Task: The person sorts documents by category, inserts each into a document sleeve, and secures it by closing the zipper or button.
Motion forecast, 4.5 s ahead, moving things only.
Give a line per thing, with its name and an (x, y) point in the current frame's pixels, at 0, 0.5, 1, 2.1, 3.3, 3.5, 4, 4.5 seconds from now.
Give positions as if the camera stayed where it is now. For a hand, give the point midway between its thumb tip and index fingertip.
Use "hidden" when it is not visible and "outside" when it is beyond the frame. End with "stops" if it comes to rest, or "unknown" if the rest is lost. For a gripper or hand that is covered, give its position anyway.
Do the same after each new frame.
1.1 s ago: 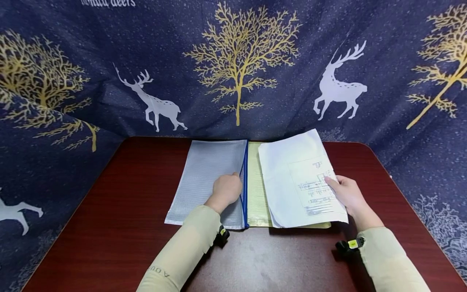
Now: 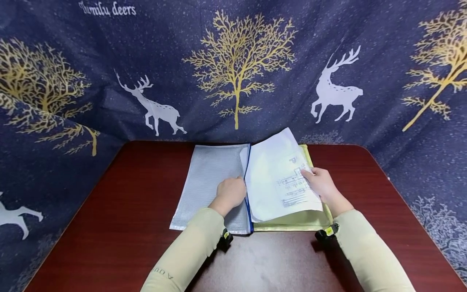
white printed paper sheet: (278, 177) (274, 175) (272, 177) (269, 182) (258, 183) (255, 183) (247, 182) (238, 180)
left hand: (240, 186) (246, 187) (251, 206) (243, 188) (244, 192) (243, 192) (244, 191) (245, 189)
right hand: (301, 172) (296, 171) (295, 172) (296, 178) (282, 180) (280, 180) (272, 181) (267, 180)

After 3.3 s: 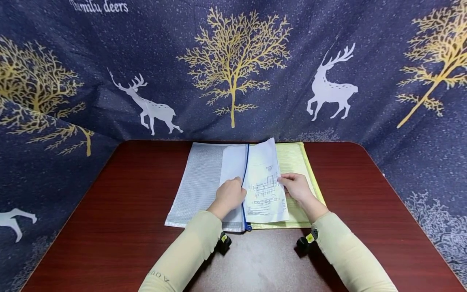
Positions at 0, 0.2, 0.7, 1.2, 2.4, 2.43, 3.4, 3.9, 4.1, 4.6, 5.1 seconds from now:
white printed paper sheet: (255, 182) (252, 182) (243, 181) (234, 179) (224, 178) (224, 178) (219, 177) (216, 182) stops
left hand: (240, 190) (240, 190) (241, 190) (242, 187) (244, 181) (244, 181) (244, 178) (247, 181) (250, 193) (250, 205) (250, 205)
right hand: (278, 178) (276, 179) (268, 179) (264, 178) (254, 178) (254, 178) (251, 176) (251, 221) (256, 230) (257, 224) (256, 224)

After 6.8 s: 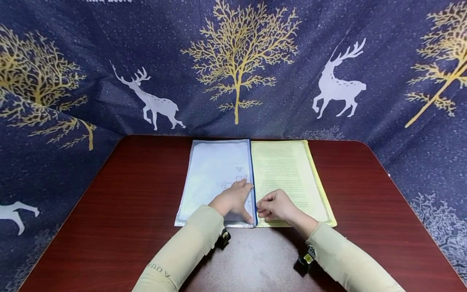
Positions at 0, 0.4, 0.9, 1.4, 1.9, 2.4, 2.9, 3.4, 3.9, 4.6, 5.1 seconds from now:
right hand: (256, 208) (256, 204) (256, 198) (255, 193) (254, 189) (252, 185) (250, 181) (248, 176) (249, 168) (250, 159) (251, 145)

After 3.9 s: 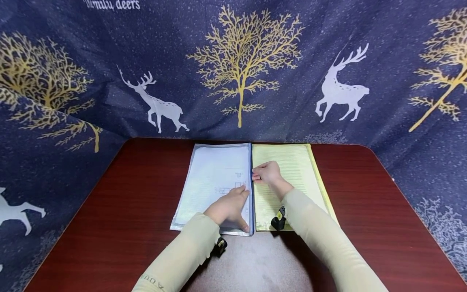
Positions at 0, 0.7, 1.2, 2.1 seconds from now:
right hand: (252, 171) (253, 162) (254, 148) (264, 150)

